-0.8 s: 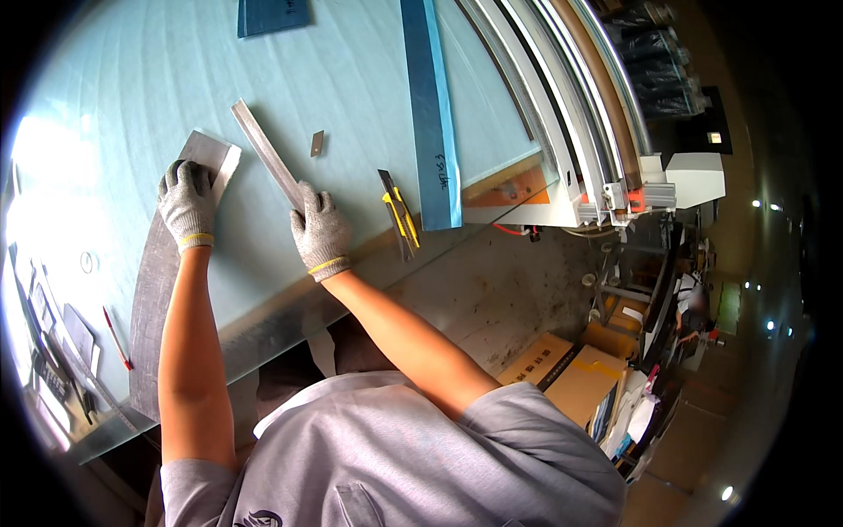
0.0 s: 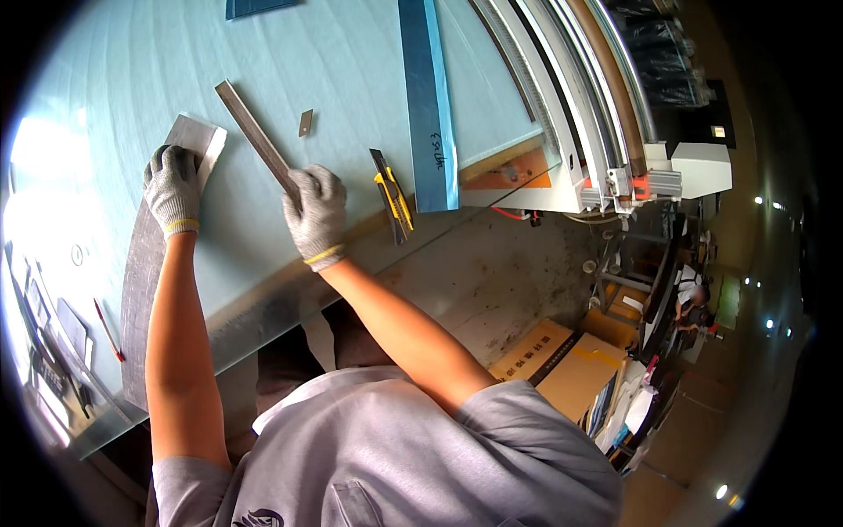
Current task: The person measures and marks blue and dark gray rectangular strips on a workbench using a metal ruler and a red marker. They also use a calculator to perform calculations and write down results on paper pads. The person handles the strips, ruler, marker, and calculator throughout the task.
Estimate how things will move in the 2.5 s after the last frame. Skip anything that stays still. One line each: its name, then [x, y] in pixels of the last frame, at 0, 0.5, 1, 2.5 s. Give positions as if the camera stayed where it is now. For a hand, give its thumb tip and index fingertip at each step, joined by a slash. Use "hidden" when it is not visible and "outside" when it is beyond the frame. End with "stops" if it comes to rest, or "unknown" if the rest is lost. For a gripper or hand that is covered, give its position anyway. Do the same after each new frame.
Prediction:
right hand: [289, 191]/[298, 170] [415, 197]/[442, 178] [419, 203]/[440, 171] [434, 189]/[444, 192]

